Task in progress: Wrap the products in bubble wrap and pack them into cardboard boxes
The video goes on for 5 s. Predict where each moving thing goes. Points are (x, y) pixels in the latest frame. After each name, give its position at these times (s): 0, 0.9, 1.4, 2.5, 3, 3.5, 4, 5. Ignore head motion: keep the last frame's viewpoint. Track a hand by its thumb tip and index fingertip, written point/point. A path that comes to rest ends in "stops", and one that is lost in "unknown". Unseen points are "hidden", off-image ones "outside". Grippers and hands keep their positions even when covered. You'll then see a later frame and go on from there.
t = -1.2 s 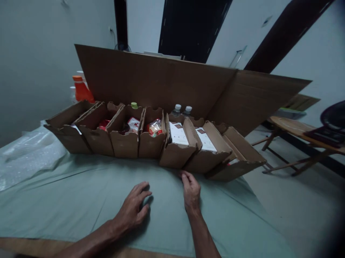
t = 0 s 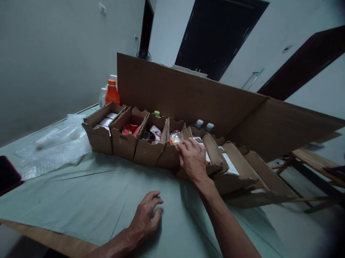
cardboard box with clear snack bag: (174, 145) (186, 192) (196, 228) (195, 186) stops
bubble wrap sheet: hidden hidden hidden hidden (65, 150) (107, 198) (133, 225) (140, 204)
left hand: (157, 210)/(164, 203) (139, 204)/(137, 178) (152, 220)/(152, 193) (148, 203)/(151, 178) (84, 151)/(84, 143) (124, 217)/(132, 205) (127, 219)/(135, 203) (104, 200)/(110, 201)

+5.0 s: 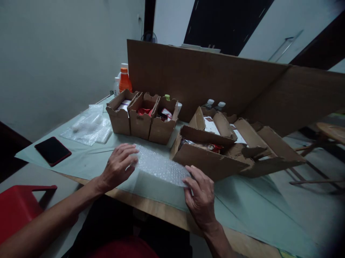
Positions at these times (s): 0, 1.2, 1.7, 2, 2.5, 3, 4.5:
bubble wrap sheet: (160, 166) (157, 182) (154, 187) (157, 187) (150, 179) (144, 174) (144, 181)
left hand: (133, 164)/(138, 165) (134, 172)/(137, 165) (134, 176)/(135, 162) (133, 175)/(138, 160) (145, 174)/(158, 163) (137, 187)/(140, 175) (133, 192)/(140, 183)
right hand: (187, 183)/(179, 180) (181, 185)/(181, 181) (178, 189)/(178, 180) (177, 191)/(179, 177) (152, 208)/(149, 196) (157, 200)/(153, 189) (151, 191)/(145, 188)

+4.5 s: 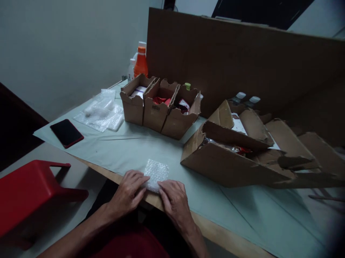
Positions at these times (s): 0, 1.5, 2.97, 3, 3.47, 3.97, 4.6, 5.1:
cardboard box with clear snack bag: (231, 156) (231, 156) (231, 156) (231, 156) (208, 163) (210, 164) (220, 172) (212, 164)
bubble wrap sheet: (155, 176) (188, 207) (255, 172) (255, 172) (230, 177) (241, 186) hidden hidden
left hand: (143, 186)/(151, 178) (190, 176)/(201, 159) (202, 160)/(203, 137) (202, 160)/(202, 136) (184, 163)/(173, 141) (179, 163)/(169, 136) (184, 164)/(183, 141) (189, 193)/(192, 167)
right hand: (163, 188)/(156, 184) (191, 204)/(190, 203) unknown

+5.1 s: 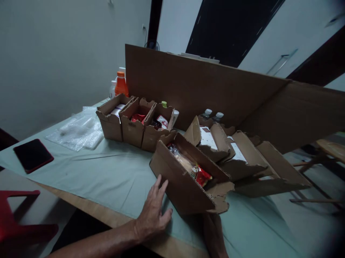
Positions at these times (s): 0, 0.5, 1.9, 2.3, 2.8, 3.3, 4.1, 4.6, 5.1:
cardboard box with clear snack bag: (188, 176) (191, 167) (180, 130) stops
cardboard box with dark red packet: (158, 128) (158, 128) (158, 128) (158, 128) (158, 128) (158, 128) (157, 126) (156, 137) (189, 166)
left hand: (166, 210)/(167, 181) (170, 203)/(170, 174) (168, 170)/(171, 167) (160, 176)/(166, 170) (159, 175)/(163, 175) (159, 173)/(163, 172) (144, 154)/(147, 151) (122, 163)/(125, 158) (120, 183)/(118, 166)
right hand: (201, 199)/(200, 191) (194, 200)/(194, 195) (210, 170)/(213, 164) (213, 154)/(211, 151) (208, 152)/(210, 146) (204, 144)/(208, 135) (162, 136)/(160, 127) (158, 146)/(156, 146) (229, 238)/(225, 216)

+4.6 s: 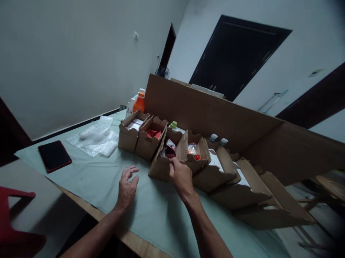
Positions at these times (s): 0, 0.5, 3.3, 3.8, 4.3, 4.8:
cardboard box with dark red packet: (168, 156) (196, 185) stops
bubble wrap sheet: hidden (104, 150) (116, 178) (143, 217) (155, 226) (147, 223)
left hand: (136, 176)/(139, 171) (134, 196)/(132, 178) (132, 191)/(134, 192) (138, 210)/(147, 201) (134, 199)/(140, 193) (141, 182)/(142, 176)
right hand: (171, 164)/(168, 164) outside/(235, 243) unknown

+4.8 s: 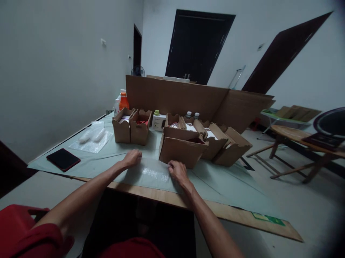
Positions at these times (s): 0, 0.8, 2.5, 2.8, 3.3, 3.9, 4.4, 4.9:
bubble wrap sheet: (153, 173) (146, 177) (150, 175) (150, 176) (153, 175) (150, 175) (151, 175) (152, 172)
left hand: (142, 158)/(142, 154) (140, 180)/(142, 172) (143, 175)/(146, 168) (144, 174)/(148, 167) (150, 176)/(153, 168) (135, 169)/(135, 165) (133, 166)/(139, 159) (144, 164)/(152, 155)
right hand: (169, 166)/(168, 166) (150, 184)/(153, 175) (156, 178)/(156, 172) (155, 179)/(154, 175) (160, 176)/(157, 170) (165, 172)/(163, 168) (164, 175)/(161, 169) (157, 180)/(155, 176)

